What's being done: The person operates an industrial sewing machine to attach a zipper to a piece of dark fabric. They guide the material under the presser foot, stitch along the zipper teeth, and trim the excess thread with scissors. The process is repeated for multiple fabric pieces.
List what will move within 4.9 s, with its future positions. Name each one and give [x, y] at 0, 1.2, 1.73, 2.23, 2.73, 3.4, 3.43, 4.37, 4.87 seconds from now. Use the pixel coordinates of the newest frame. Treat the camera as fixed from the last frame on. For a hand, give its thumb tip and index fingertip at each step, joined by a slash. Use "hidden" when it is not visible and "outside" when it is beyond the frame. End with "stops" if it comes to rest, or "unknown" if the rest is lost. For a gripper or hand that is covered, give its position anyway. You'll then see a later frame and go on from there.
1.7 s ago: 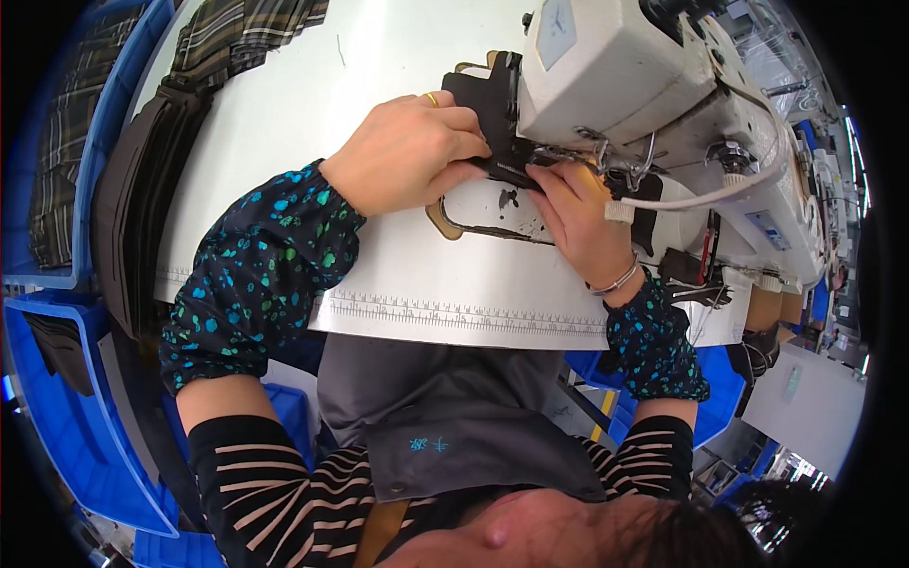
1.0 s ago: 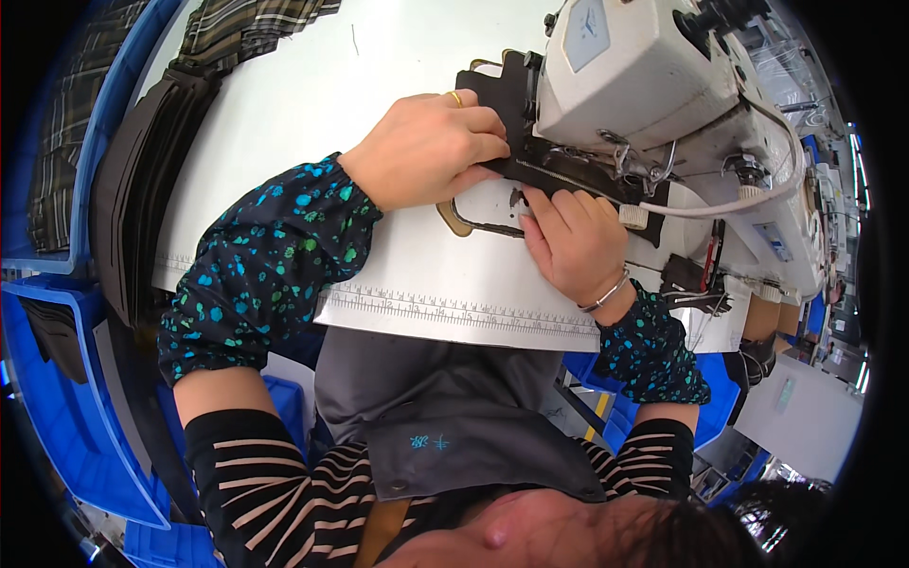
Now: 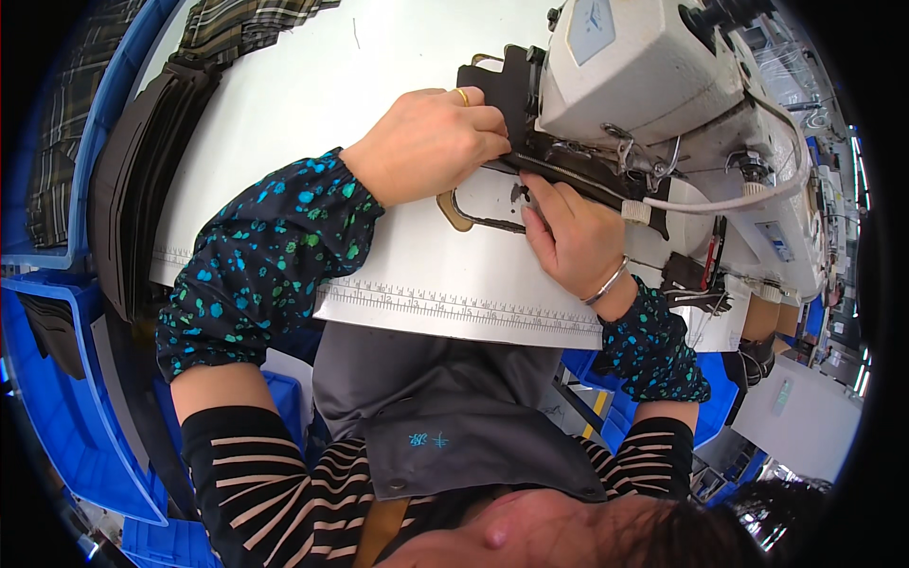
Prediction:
dark fabric panel with zipper: [551, 159] [524, 155] [560, 168] [565, 166] [560, 162] [564, 163] [564, 163] [566, 164] [571, 164]
left hand: [476, 152]/[495, 141] [470, 187]/[506, 157] [485, 188]/[520, 159] [480, 193]/[526, 158] [482, 186]/[522, 155] [484, 190]/[523, 162] [483, 190]/[523, 162] [476, 198]/[523, 159] [473, 208]/[526, 159]
right hand: [529, 212]/[525, 173] [520, 222]/[531, 176] [842, 285]/[843, 274] [814, 305]/[814, 300] [820, 292]/[817, 283] [818, 302]/[816, 296] [816, 300]/[812, 292] [822, 292]/[818, 291] [822, 302]/[823, 300]

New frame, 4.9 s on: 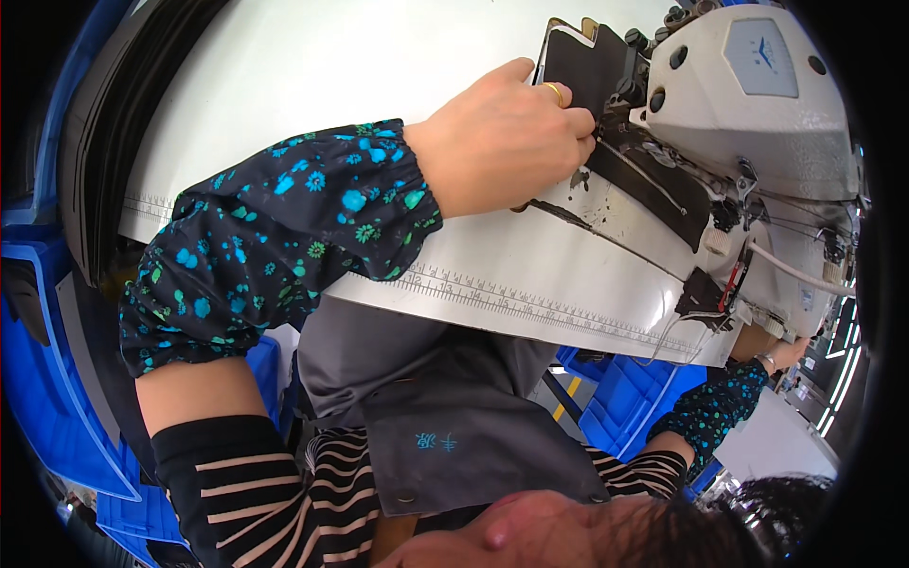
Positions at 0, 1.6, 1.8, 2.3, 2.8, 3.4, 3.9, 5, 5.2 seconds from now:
dark fabric panel with zipper: [625, 153] [642, 172] [680, 195] [674, 194] [673, 193] [674, 196] [663, 206] [561, 274] [563, 270]
left hand: [508, 177]/[576, 137] [526, 145]/[557, 134] [519, 141]/[549, 131] [512, 143]/[554, 135] [515, 138]/[559, 130] [513, 137]/[554, 126] [512, 150]/[547, 137] [515, 221]/[550, 147] [517, 218]/[551, 144]
right hand: [807, 339]/[808, 337] [690, 269]/[704, 251] [598, 186]/[606, 160] [590, 179]/[591, 151] [589, 177]/[589, 150] [586, 176]/[591, 149] [591, 227]/[596, 197] [537, 238]/[569, 179] [538, 233]/[570, 175]

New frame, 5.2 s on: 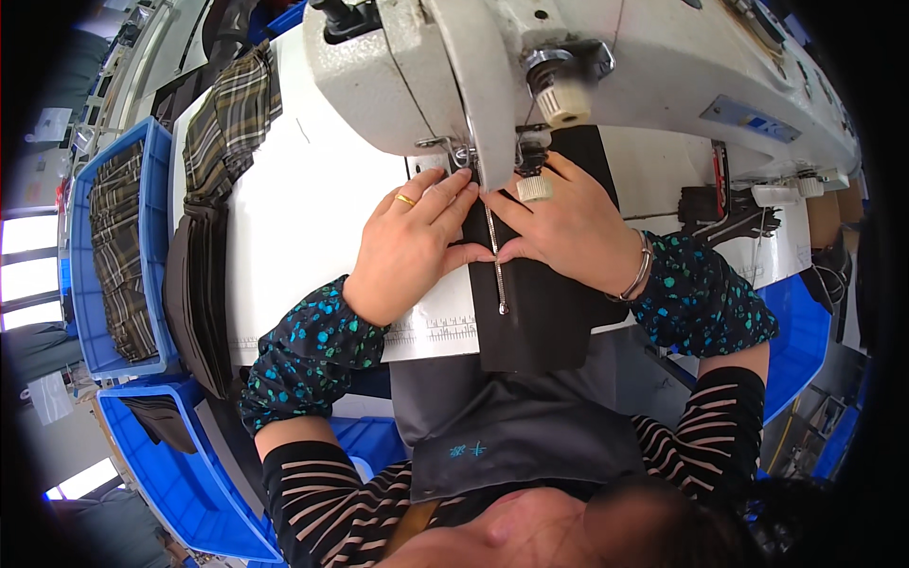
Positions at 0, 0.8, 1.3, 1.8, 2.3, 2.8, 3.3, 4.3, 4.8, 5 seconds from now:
dark fabric panel with zipper: [540, 278] [533, 278] [539, 228] [538, 225] [542, 232] [558, 225] [542, 241] [535, 206] [525, 213] [518, 214]
left hand: [480, 258]/[468, 188] [481, 249]/[469, 180] [471, 300]/[471, 280] [487, 322]/[500, 300] [497, 333]/[487, 317] [504, 334]/[492, 321] [474, 347]/[472, 338] [483, 299]/[481, 222] [483, 243]/[469, 172] [481, 252]/[472, 194]
right hand: [505, 259]/[497, 201] [512, 272]/[499, 211] [536, 317]/[508, 285] [535, 313]/[508, 283] [655, 180]/[626, 170] [598, 316]/[579, 297] [557, 340]/[553, 317] [510, 315]/[505, 246] [501, 258]/[497, 198] [506, 262]/[496, 198]

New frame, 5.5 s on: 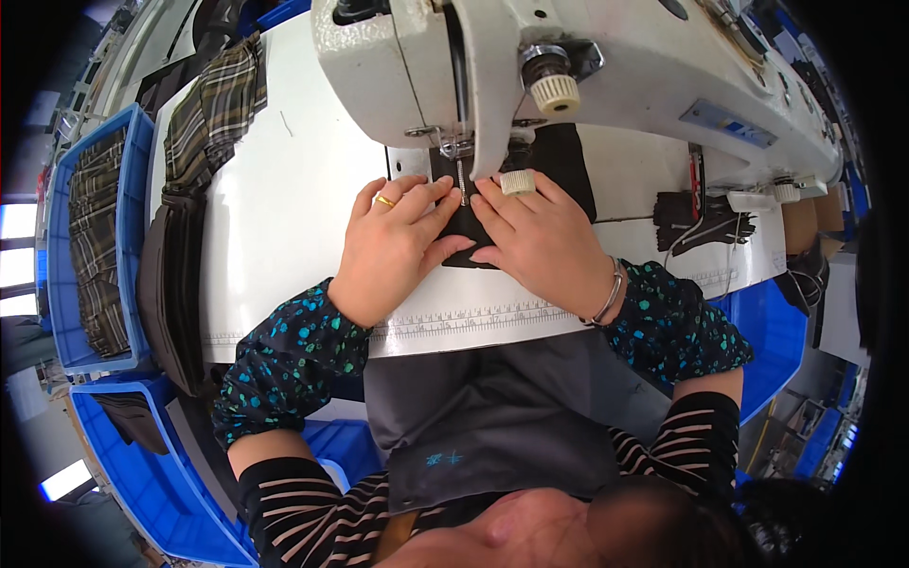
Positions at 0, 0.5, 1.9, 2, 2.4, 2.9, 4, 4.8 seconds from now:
dark fabric panel with zipper: [518, 159] [477, 199] [472, 190] [471, 190] [496, 190] [517, 176] [533, 213] [536, 207]
left hand: [458, 244]/[454, 195] [462, 224]/[456, 184] [464, 213]/[456, 174] [461, 213]/[456, 174] [459, 209]/[454, 174] [453, 208]/[451, 173] [463, 229]/[444, 171] [462, 222]/[449, 174]
right hand: [483, 261]/[479, 203] [482, 235]/[479, 179] [485, 200]/[476, 173] [484, 201]/[479, 180] [504, 177]/[509, 152] [495, 215]/[507, 170] [478, 234]/[485, 193] [477, 230]/[485, 190]

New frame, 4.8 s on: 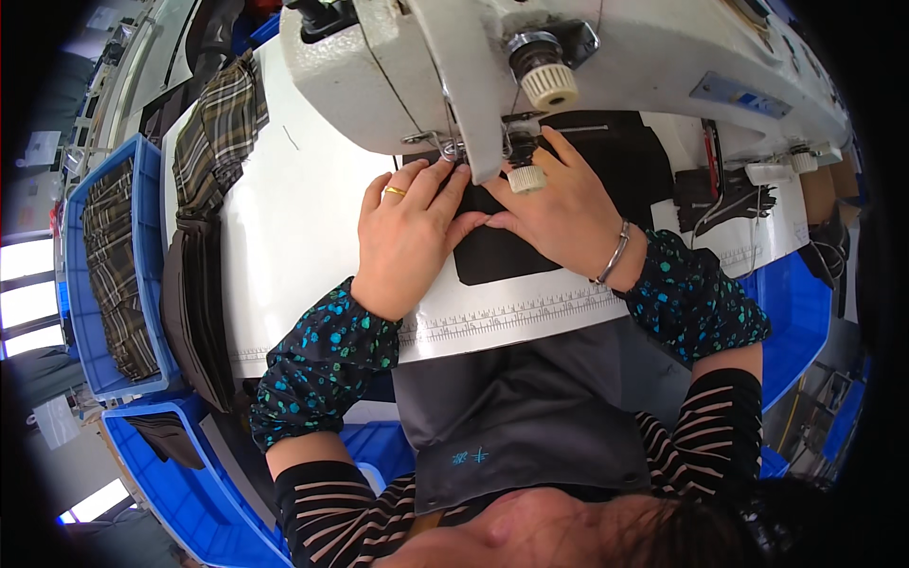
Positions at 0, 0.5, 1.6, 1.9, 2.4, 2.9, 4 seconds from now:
dark fabric panel with zipper: [551, 196] [553, 195] [557, 197] [555, 190] [539, 303] [528, 308] [518, 320]
red-handled thread snips: [713, 158] [713, 158] [713, 158] [713, 158] [713, 158] [713, 158] [466, 247]
left hand: [478, 218]/[460, 171] [476, 216]/[458, 172] [479, 215]/[462, 169] [484, 224]/[474, 179] [493, 361]/[489, 317] [487, 369]/[483, 334] [485, 287]/[445, 272]
right hand: [493, 225]/[498, 183] [495, 223]/[498, 183] [775, 159]/[770, 147] unknown

